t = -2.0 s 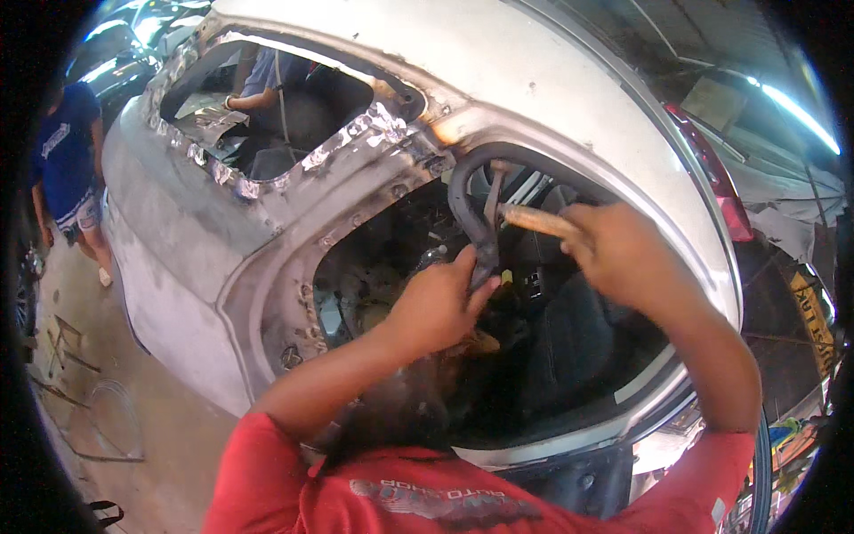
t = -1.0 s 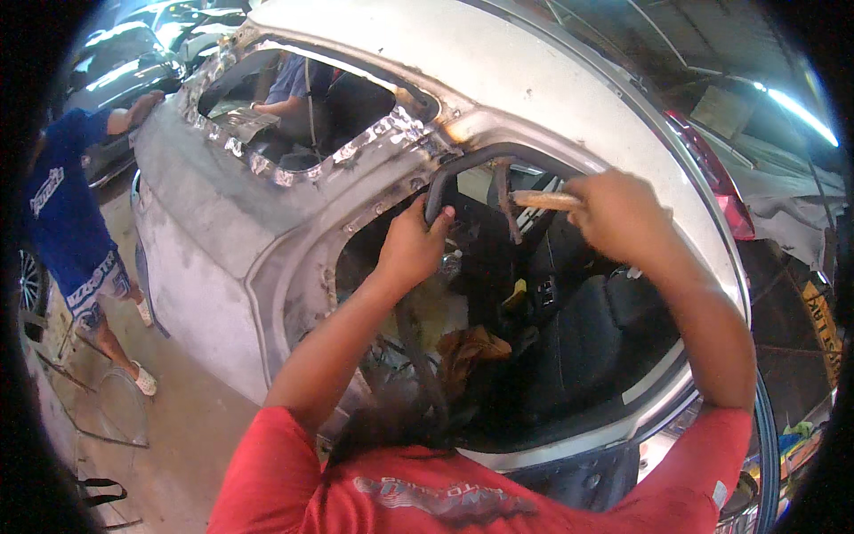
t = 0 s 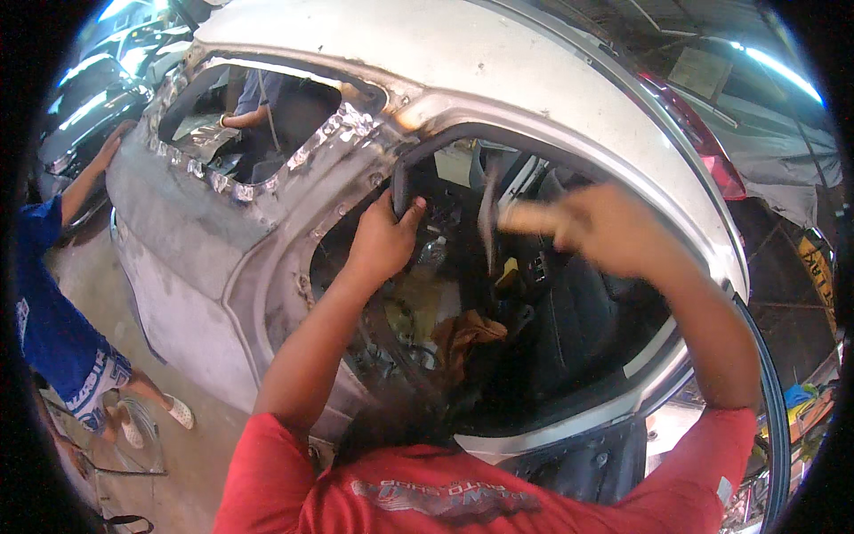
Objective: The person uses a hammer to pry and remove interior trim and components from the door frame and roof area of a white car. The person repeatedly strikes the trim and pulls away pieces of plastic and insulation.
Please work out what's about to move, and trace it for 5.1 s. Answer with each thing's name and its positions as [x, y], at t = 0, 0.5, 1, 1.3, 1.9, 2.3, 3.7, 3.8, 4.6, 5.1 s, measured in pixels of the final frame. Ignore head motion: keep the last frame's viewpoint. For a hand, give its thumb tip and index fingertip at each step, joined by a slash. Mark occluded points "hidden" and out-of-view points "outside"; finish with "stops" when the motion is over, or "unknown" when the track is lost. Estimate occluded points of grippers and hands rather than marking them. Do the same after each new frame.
wooden-handled hammer: [526, 218] [544, 268] [599, 262] [620, 293] [665, 273] [581, 295] [324, 269] [334, 289] [302, 316] [343, 315]
black rubber door seal: [400, 180] [394, 175] [392, 174] [390, 176] [388, 175] [346, 227] [272, 260] [269, 258] [256, 304] [278, 330]
left hand: [419, 200]/[406, 194] [414, 198]/[400, 195] [407, 197]/[396, 192] [406, 198]/[396, 195] [408, 196]/[395, 198] [345, 254]/[323, 244] [300, 282]/[269, 299] [296, 279]/[265, 296] [301, 338]/[284, 352] [316, 353]/[303, 362]
right hand: [556, 231]/[556, 217] [586, 264]/[584, 253] [629, 276]/[631, 261] [651, 294]/[657, 282] [683, 295]/[695, 289] [576, 321]/[579, 307] [323, 287]/[323, 277] [325, 296]/[324, 287] [319, 323]/[322, 316] [345, 328]/[344, 318]

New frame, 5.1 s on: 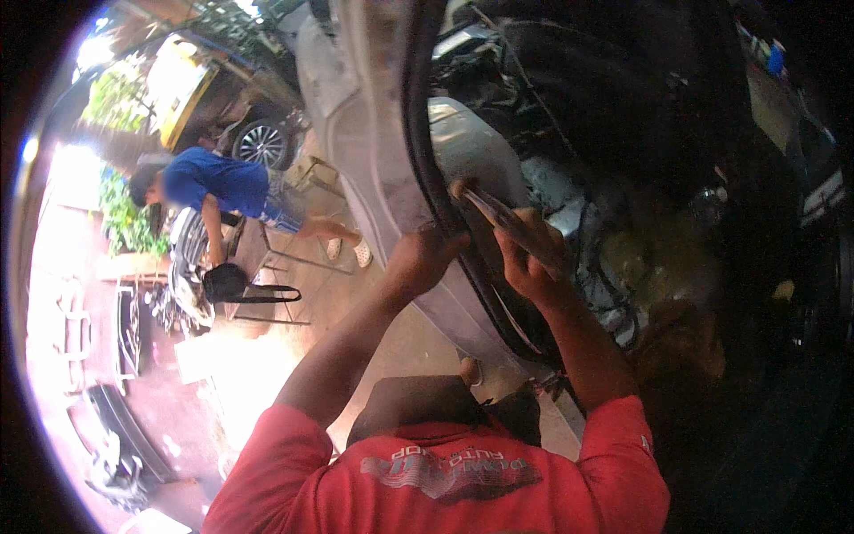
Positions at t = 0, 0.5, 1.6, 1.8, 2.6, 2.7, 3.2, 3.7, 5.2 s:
wooden-handled hammer: [504, 220] [522, 338] [511, 312] [558, 348] [564, 333] [566, 331] [555, 325] [563, 328] [566, 315]
black rubber door seal: [438, 203] [440, 252] [446, 257] [457, 276] [468, 291] [470, 289] [472, 280] [433, 250] [511, 291]
left hand: [466, 247]/[456, 248] [468, 282]/[460, 287] [493, 300]/[507, 287] [502, 317]/[503, 306] [522, 345]/[528, 345] [523, 343]/[529, 342] [517, 335]/[521, 333] [512, 322]/[515, 316] [488, 275]/[524, 274]
right hand: [499, 237]/[504, 225] [506, 352]/[521, 331] [510, 322]/[525, 318] [548, 347]/[561, 345] [562, 329]/[560, 337] [562, 329]/[557, 335] [553, 326]/[558, 332] [556, 325]/[568, 323] [559, 311]/[575, 305]

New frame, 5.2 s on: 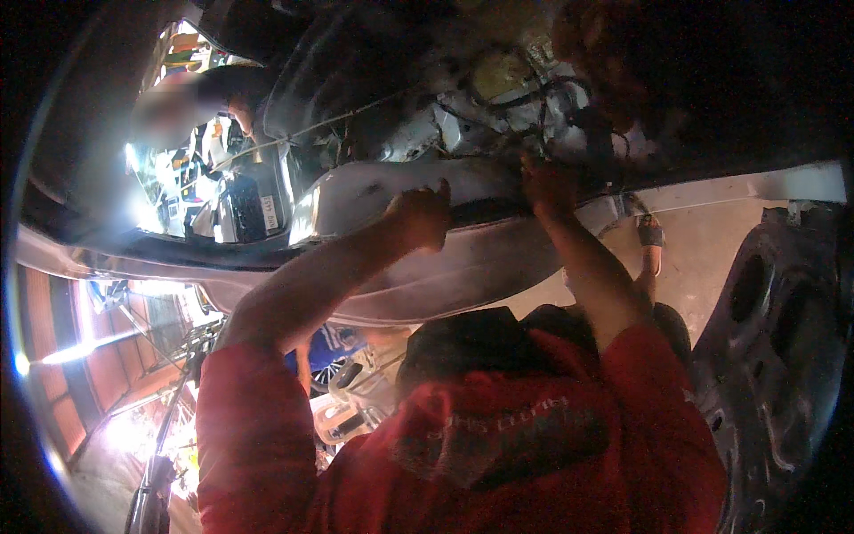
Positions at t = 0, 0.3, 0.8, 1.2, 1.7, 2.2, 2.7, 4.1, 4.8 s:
wooden-handled hammer: [530, 160] [532, 159] [617, 213] [594, 203] [503, 232] [498, 217] [491, 224] [496, 233] [477, 237]
black rubber door seal: [460, 214] [481, 213] [481, 209] [480, 207] [450, 212] [435, 207] [447, 209] [346, 228] [404, 222]
left hand: [430, 232]/[448, 195] [460, 224]/[475, 207] [466, 219]/[455, 205] [463, 223]/[449, 205] [447, 218]/[429, 205] [425, 227]/[415, 199] [424, 202]/[420, 192] [411, 227]/[407, 213] [376, 231]/[391, 201]
right hand: [522, 167]/[523, 147] [535, 170]/[539, 147] [598, 233]/[603, 221] [576, 236]/[578, 229] [512, 257]/[522, 247] [496, 257]/[508, 245] [490, 258]/[502, 248] [493, 265]/[502, 260] [481, 266]/[493, 256]

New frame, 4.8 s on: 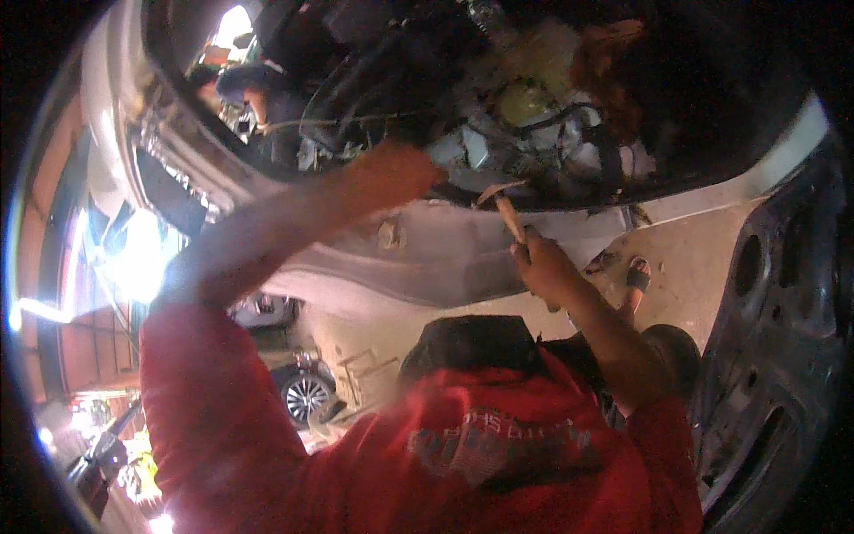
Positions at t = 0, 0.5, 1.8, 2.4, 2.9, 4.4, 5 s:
wooden-handled hammer: [511, 220] [501, 212] [263, 71] [287, 49] [318, 55] outside [355, 41]
black rubber door seal: [447, 195] [338, 191] [233, 118] [290, 86] [294, 93] [276, 134] [242, 117]
left hand: [420, 199]/[437, 175] [400, 205]/[398, 198] [349, 159]/[312, 179] [345, 177]/[311, 181] [323, 170]/[295, 178] [368, 154]/[329, 191] [287, 155]/[192, 151]
right hand: [515, 246]/[524, 242] [508, 242]/[518, 233] [225, 71]/[223, 59] [254, 69]/[256, 70] [285, 39]/[282, 38] outside [307, 31]/[311, 24]

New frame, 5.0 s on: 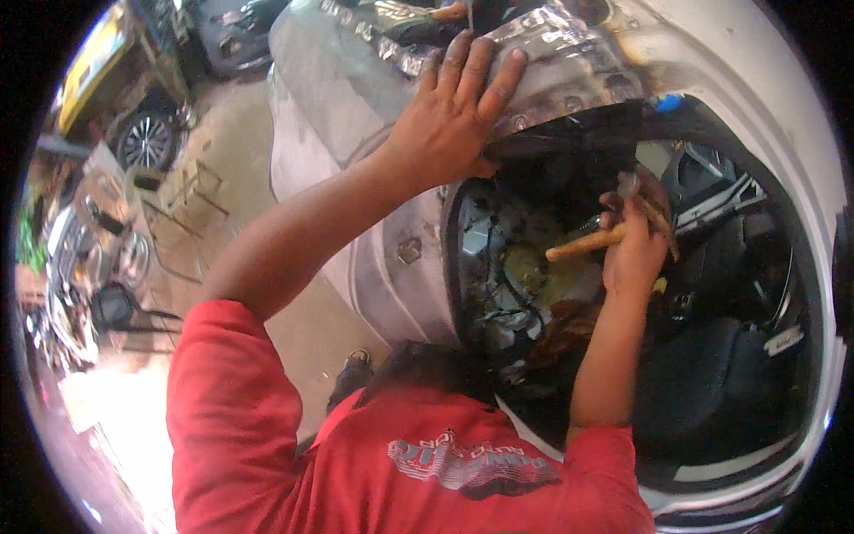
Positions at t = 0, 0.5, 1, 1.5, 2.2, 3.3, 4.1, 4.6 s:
wooden-handled hammer: [607, 238] [449, 401] [516, 363] [486, 306] [473, 318] [467, 367] [478, 331] [507, 341]
black rubber door seal: [560, 144] [532, 158] [532, 158] [532, 158] [532, 158] [532, 158] [665, 142] [648, 140]
left hand: [493, 158]/[524, 56] [512, 168]/[550, 57] [530, 123]/[526, 28] [533, 122]/[529, 40] [528, 116]/[531, 36] [528, 107]/[522, 30] [612, 183]/[643, 151] [609, 178]/[660, 95]
right hand: [626, 196]/[628, 185] [466, 389]/[467, 384] [510, 362]/[504, 361] [446, 288]/[445, 288] [437, 320]/[433, 327] [445, 363]/[442, 363] [453, 339]/[449, 343] [474, 352]/[483, 354]

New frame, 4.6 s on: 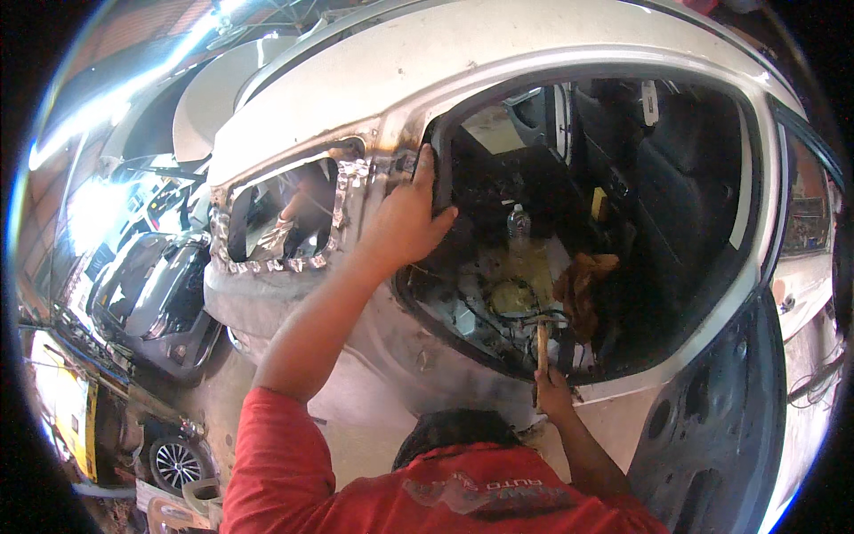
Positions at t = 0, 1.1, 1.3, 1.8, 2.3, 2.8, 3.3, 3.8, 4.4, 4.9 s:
wooden-handled hammer: [543, 347] [500, 326] [515, 312] [482, 263] [444, 225] [433, 221] [491, 182] [473, 166] [468, 152] [546, 151]
black rubber door seal: [442, 167] [442, 147] [445, 157] [441, 160] [443, 165] [437, 156] [433, 192] [428, 176] [426, 167] [431, 167]
left hand: [448, 208]/[418, 144] [437, 170]/[438, 159] [434, 180]/[442, 164] [434, 177]/[437, 170] [436, 183]/[442, 171] [417, 186]/[427, 162] [390, 201]/[350, 152] [407, 216]/[349, 151] [423, 225]/[358, 155] [424, 224]/[363, 157]
right hand: [533, 376]/[541, 371] [499, 352]/[505, 357] [510, 343]/[509, 351] [450, 290]/[456, 282] [408, 230]/[414, 223] [392, 233]/[402, 223] [445, 182]/[454, 176] [427, 188]/[438, 179] [423, 178]/[436, 170] [484, 143]/[491, 123]

